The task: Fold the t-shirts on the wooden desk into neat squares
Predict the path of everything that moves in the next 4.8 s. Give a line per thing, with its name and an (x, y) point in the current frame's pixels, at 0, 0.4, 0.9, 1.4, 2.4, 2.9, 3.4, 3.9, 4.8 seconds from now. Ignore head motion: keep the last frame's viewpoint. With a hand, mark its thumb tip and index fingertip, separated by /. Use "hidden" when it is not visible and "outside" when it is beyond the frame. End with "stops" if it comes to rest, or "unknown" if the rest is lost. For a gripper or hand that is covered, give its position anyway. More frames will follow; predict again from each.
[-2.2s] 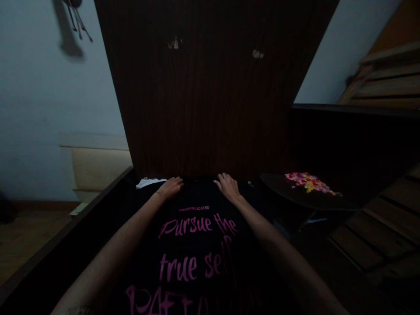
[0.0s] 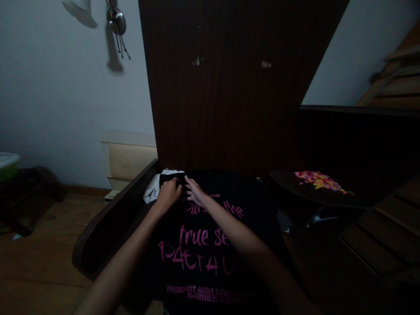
left hand: (179, 186)/(179, 183) (189, 203)/(189, 206) (162, 213)/(166, 200) (159, 216)/(165, 207) (170, 195)/(165, 198) (165, 220)/(160, 224) (157, 229)/(155, 212) (151, 233)/(151, 230) (149, 230)/(144, 223)
right hand: (184, 178)/(182, 181) (186, 188)/(187, 182) (188, 191)/(194, 187) (193, 190)/(197, 180) (213, 197)/(212, 199) (275, 239)/(282, 247) (282, 230)/(282, 236) (286, 250)/(274, 238) (290, 252)/(292, 263)

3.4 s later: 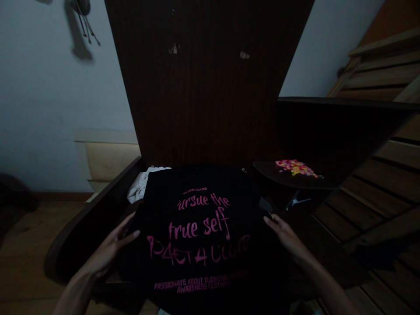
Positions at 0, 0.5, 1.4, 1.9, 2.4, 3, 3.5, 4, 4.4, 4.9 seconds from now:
left hand: (141, 228)/(140, 212) (136, 233)/(137, 230) (134, 230)/(129, 224) (205, 214)/(207, 207) (241, 207)/(238, 197) (228, 195)/(222, 181) unknown
right hand: (264, 215)/(264, 220) (267, 233)/(257, 223) (270, 234)/(272, 243) (259, 196)/(260, 192) (259, 187)/(264, 184) (250, 200)/(234, 188) (250, 203)/(246, 189) (250, 207)/(242, 206) (234, 183)/(233, 178) (230, 181)/(233, 176)

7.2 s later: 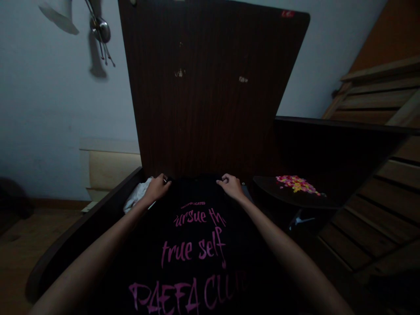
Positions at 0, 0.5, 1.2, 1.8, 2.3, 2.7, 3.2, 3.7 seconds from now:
black t-shirt with pink lettering: (194, 252) (196, 254) (197, 259) (201, 263) (201, 266) (194, 270) (189, 271) (182, 264)
left hand: (170, 182)/(168, 182) (196, 190)/(196, 191) (201, 197)/(201, 193) (230, 230)/(224, 224) (226, 234)/(214, 227) (211, 241)/(209, 229) (183, 232)/(185, 228) (170, 220)/(174, 211)
right hand: (217, 181)/(221, 183) (198, 190)/(201, 193) (197, 188)/(201, 193) (199, 183)/(201, 186) (200, 180)/(202, 183) (205, 178)/(206, 179) (209, 177)/(203, 178) (215, 180)/(210, 177)

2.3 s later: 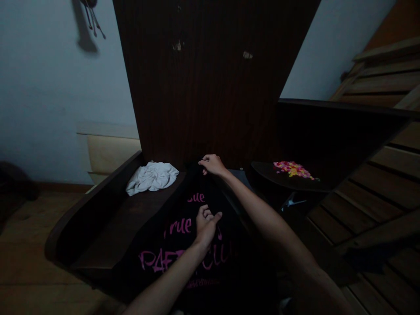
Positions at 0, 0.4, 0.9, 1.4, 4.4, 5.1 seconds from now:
black t-shirt with pink lettering: (199, 238) (193, 240) (188, 241) (181, 236) (195, 190) (198, 192)
left hand: (222, 211)/(211, 206) (209, 217)/(207, 207) (183, 210)/(184, 206) (170, 199)/(173, 192) (142, 167)/(142, 171) (152, 177)/(146, 171)
right hand: (199, 164)/(200, 166) (204, 162)/(204, 163) (207, 161)/(202, 162) (214, 164)/(208, 161) (243, 187)/(245, 187) (246, 192)/(249, 188)

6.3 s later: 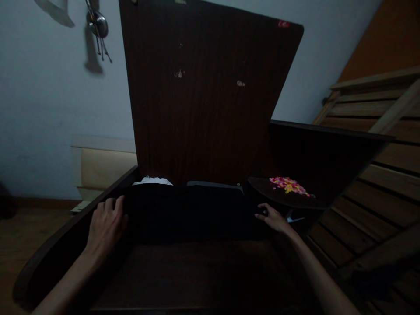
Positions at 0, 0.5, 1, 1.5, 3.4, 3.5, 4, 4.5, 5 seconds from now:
black t-shirt with pink lettering: (194, 214) (191, 213) (191, 215) (193, 217) (186, 214) (186, 213) (197, 215) (209, 218) (213, 218)
left hand: (124, 211)/(122, 200) (156, 242)/(165, 231) (155, 238)/(159, 231) (126, 225)/(131, 211) unknown
right hand: (256, 213)/(257, 208) (251, 203)/(248, 198) (255, 212)/(252, 207) (185, 207)/(182, 202) (198, 188)/(200, 188) (199, 187)/(200, 190) (189, 187)/(189, 187) (194, 194)/(195, 188) (209, 198)/(212, 194)

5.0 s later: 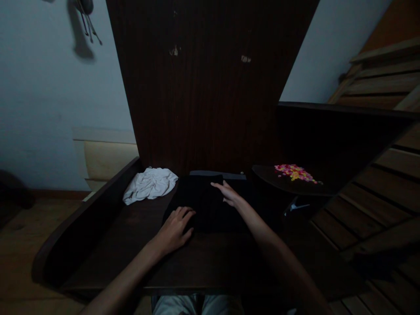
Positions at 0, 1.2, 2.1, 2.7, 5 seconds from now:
left hand: (191, 230)/(199, 217) (196, 220)/(195, 217) (188, 226)/(187, 216) (177, 214)/(177, 208) (173, 225)/(171, 206)

